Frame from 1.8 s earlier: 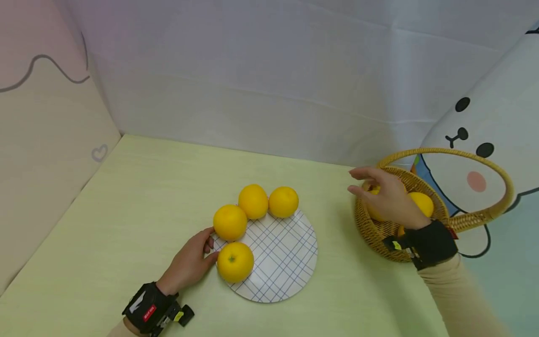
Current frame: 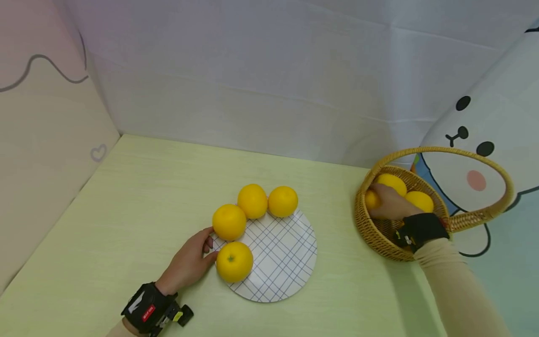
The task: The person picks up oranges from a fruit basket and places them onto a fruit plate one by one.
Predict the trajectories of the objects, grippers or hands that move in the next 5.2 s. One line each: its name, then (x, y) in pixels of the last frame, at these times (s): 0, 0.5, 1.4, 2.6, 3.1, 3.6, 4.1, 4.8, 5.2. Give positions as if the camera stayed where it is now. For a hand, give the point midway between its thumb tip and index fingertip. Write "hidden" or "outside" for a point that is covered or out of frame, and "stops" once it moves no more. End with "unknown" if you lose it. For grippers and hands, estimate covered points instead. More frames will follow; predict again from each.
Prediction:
orange: (377, 201) (377, 202) (383, 198) (381, 201) (355, 213) (318, 227) (285, 231) (264, 239) (264, 237)
right hand: (365, 200) (362, 199) (372, 193) (370, 194) (343, 208) (308, 225) (276, 231) (254, 238) (254, 237)

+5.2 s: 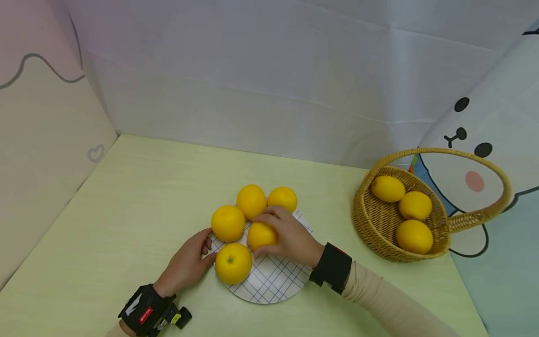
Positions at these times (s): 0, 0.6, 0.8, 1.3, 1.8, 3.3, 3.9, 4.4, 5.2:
orange: (414, 237) (414, 237) (414, 237) (414, 237) (414, 237) (414, 237) (412, 235) (411, 236) (414, 218)
right hand: (253, 238) (251, 236) (250, 236) (254, 231) (315, 196) (399, 222) (401, 230) (400, 226) (399, 211)

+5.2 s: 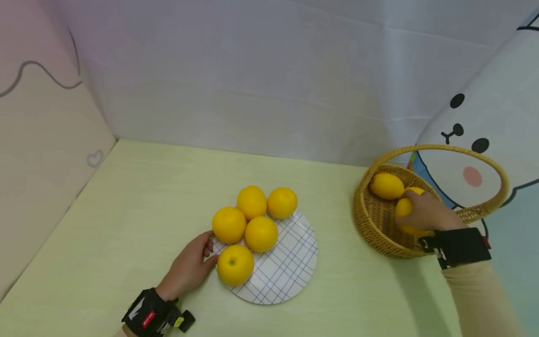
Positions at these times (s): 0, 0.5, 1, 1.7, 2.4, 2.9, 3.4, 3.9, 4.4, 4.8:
orange: (413, 215) (388, 206) (346, 219) (290, 259) (273, 271) stops
right hand: (397, 208) (374, 202) (336, 217) (278, 265) (262, 279) (259, 280) (259, 283) (259, 283) (259, 279) (288, 234)

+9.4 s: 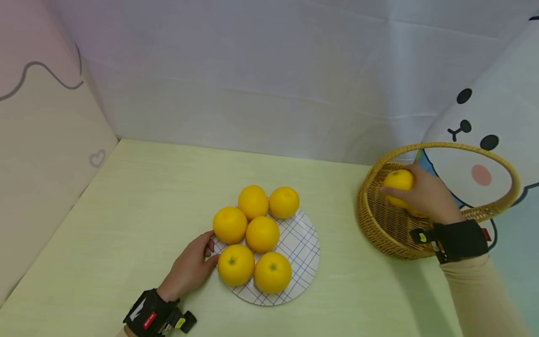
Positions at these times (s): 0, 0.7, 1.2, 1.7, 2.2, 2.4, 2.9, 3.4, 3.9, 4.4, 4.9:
orange: hidden (380, 195) (343, 203) (310, 219) (299, 226) (296, 228) (294, 229) stops

